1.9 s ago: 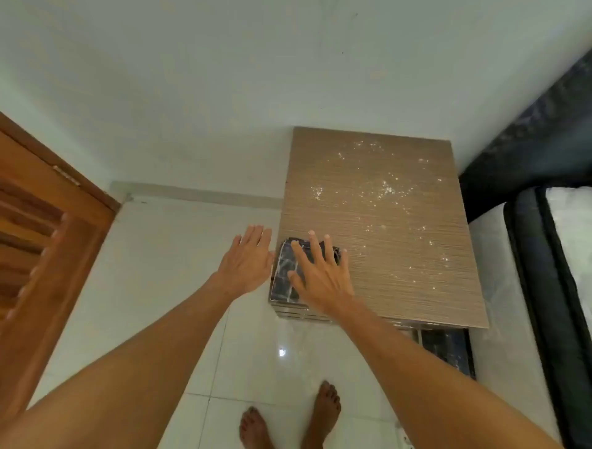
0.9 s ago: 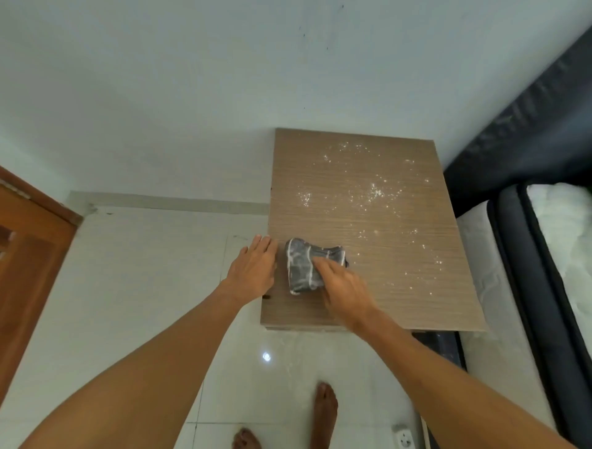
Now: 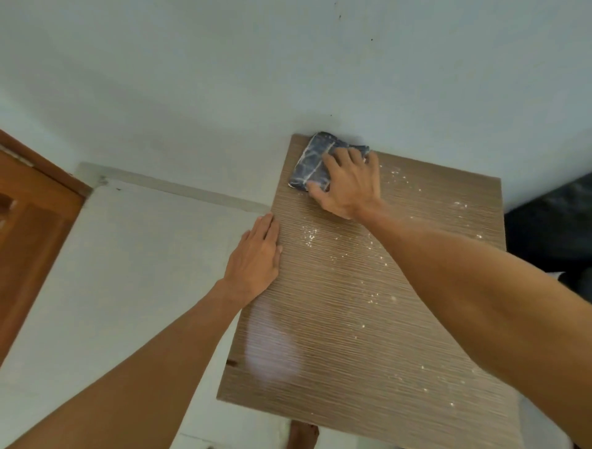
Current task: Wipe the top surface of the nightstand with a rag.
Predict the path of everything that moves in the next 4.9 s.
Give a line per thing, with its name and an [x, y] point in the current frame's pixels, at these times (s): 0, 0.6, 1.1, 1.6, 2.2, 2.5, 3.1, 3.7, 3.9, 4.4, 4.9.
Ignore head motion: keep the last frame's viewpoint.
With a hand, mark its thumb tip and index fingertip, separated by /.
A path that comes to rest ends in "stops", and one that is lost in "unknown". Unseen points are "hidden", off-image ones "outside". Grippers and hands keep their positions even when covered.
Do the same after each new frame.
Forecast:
dark grey checked rag: [324, 164] [320, 178] [305, 244] [276, 316] [246, 422] [305, 381] [384, 168] [363, 187] [360, 220] [345, 305] [321, 361]
left hand: [278, 243]/[275, 216] [278, 244]/[275, 215] [262, 262]/[269, 242] [253, 294]/[266, 278] [243, 316]/[258, 295] [274, 306]/[275, 277] [319, 263]/[313, 235] [319, 262]/[312, 235] [316, 261]/[310, 234] [304, 266]/[307, 240] [289, 292]/[294, 265]
right hand: [311, 180]/[329, 162] [298, 181]/[314, 153] [286, 256]/[306, 215] [268, 335]/[274, 294] outside/[229, 420] [320, 402]/[300, 363] [390, 184]/[383, 160] [351, 194]/[347, 175] [342, 232]/[335, 211] [329, 322]/[329, 286] [300, 386]/[301, 348]

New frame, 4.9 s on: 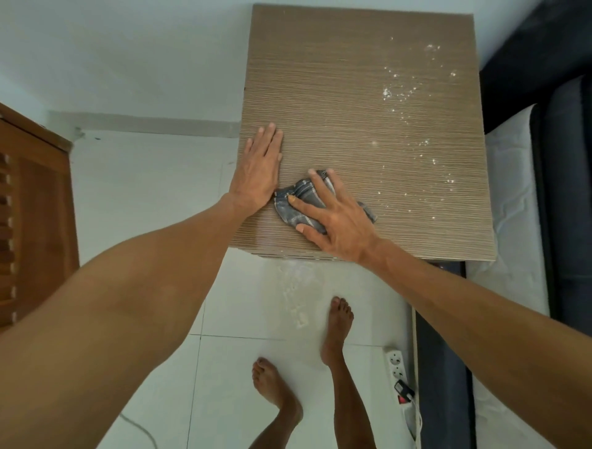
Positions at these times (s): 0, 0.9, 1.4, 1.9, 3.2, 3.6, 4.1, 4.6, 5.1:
dark grey checked rag: [314, 204] [405, 60] [399, 21] [343, 85] [395, 150] [420, 21] [392, 73] [382, 177] [374, 254]
left hand: [277, 153]/[276, 129] [333, 114]/[325, 91] [330, 110]/[322, 91] [295, 125]/[289, 103] [342, 151]/[335, 127] [353, 131]/[344, 109] [353, 133]/[345, 110] [352, 134]/[345, 112] [367, 153]/[359, 129]
right hand: [299, 223]/[295, 198] [415, 78]/[394, 54] [387, 24]/[395, 7] [329, 90]/[323, 73] [407, 175]/[390, 140] [424, 40]/outside [389, 76]/[383, 56] [374, 193]/[367, 164] [388, 272]/[360, 248]

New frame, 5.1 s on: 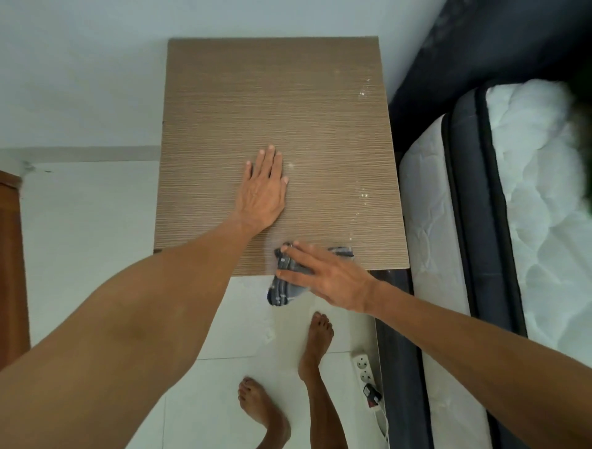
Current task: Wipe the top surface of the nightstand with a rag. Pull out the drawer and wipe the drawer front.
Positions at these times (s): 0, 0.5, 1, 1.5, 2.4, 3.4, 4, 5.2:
dark grey checked rag: [298, 272] [348, 159] [361, 50] [358, 116] [374, 273] [360, 105] [378, 236] [258, 317]
left hand: [283, 176]/[276, 153] [314, 144]/[305, 121] [323, 128]/[316, 107] [316, 132]/[312, 110] [329, 173]/[324, 149] [335, 163]/[330, 141] [314, 215]/[312, 190] [187, 304]/[182, 273]
right hand: [313, 288]/[282, 268] [370, 171]/[341, 147] [365, 63]/[359, 42] [348, 131]/[345, 110] [380, 296]/[358, 280] [357, 120]/[358, 103] [383, 266]/[377, 232] [269, 335]/[262, 307]

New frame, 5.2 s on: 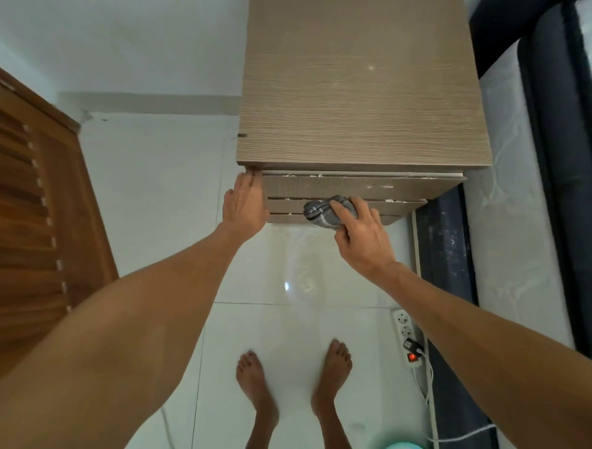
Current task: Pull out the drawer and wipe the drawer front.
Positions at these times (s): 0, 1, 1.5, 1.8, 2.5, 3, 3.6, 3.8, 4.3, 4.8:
dark grey checked rag: [331, 211] [286, 184] [366, 186] [404, 185] [460, 195] [437, 248] [390, 240] [379, 239] [307, 211] [282, 183]
top wood-grain drawer: [356, 186] [352, 200] [349, 201] [349, 201] [351, 202] [352, 202] [351, 189] [350, 187] [346, 189] [346, 189]
left hand: [259, 200]/[257, 169] [252, 214]/[255, 190] [308, 226]/[315, 189] [308, 226]/[315, 187] [300, 233]/[299, 194] [287, 233]/[290, 192] [291, 225]/[290, 179] [290, 222]/[290, 177] [246, 190]/[249, 173] [250, 178]/[252, 168]
right hand: [342, 228]/[336, 202] [293, 207]/[290, 183] [368, 214]/[371, 183] [408, 209]/[410, 184] [460, 215]/[479, 197] [432, 247]/[444, 252] [390, 238]/[400, 234] [379, 237]/[388, 229] [320, 226]/[312, 200] [273, 194]/[260, 177]

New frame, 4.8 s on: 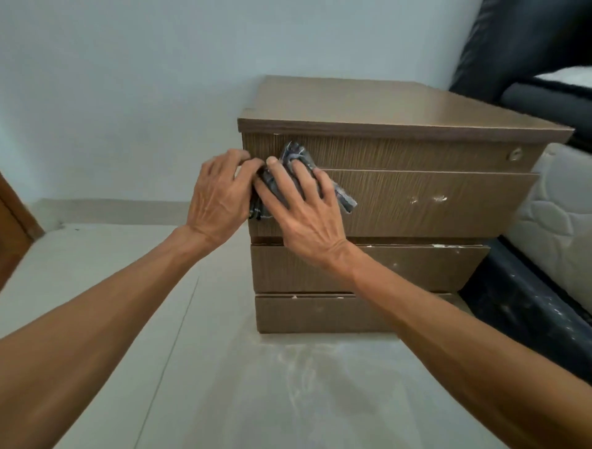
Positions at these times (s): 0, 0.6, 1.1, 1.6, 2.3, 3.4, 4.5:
dark grey checked rag: [296, 183] [323, 195] [434, 192] [537, 208] [410, 220] [308, 312] [296, 260]
middle wood-grain drawer: [368, 267] [368, 267] [368, 267] [368, 267] [368, 267] [368, 267] [378, 282]
left hand: [250, 175]/[255, 161] [263, 185]/[269, 161] [297, 189]/[306, 160] [296, 191]/[306, 163] [280, 193]/[291, 163] [247, 244]/[249, 239] [253, 253]/[252, 256]
right hand: [281, 203]/[264, 175] [314, 212]/[301, 186] [415, 201]/[425, 173] [528, 221]/[552, 208] [416, 214]/[433, 215] [302, 300]/[305, 284] [297, 269]/[297, 247]

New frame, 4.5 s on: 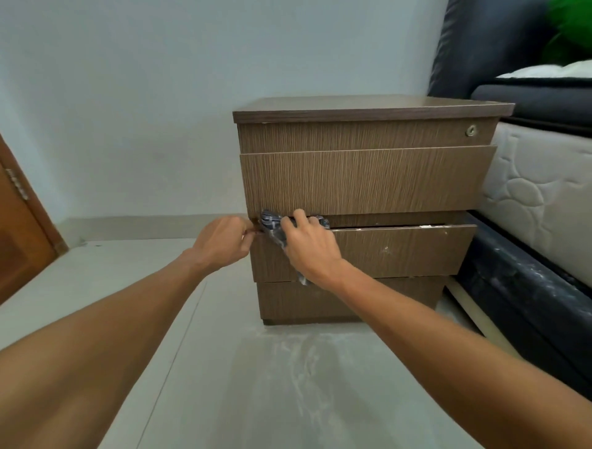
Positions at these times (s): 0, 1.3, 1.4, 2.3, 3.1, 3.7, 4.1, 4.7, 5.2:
dark grey checked rag: [289, 236] [482, 258] [475, 260] [449, 238] [287, 242] [266, 263] [320, 258] [394, 259] [456, 292]
left hand: [250, 231]/[250, 236] [325, 229]/[317, 231] [324, 229]/[317, 229] [254, 229]/[240, 228] [246, 225]/[251, 223] [252, 241]/[256, 230] [283, 256]/[298, 229] [322, 263]/[352, 229] [309, 268]/[331, 238]
right hand: [290, 244]/[289, 225] [484, 259]/[503, 246] [476, 261]/[495, 248] [452, 242]/[463, 233] [290, 242]/[299, 225] [269, 279]/[256, 267] [329, 271]/[315, 255] [411, 287]/[399, 262] [450, 295]/[469, 279]

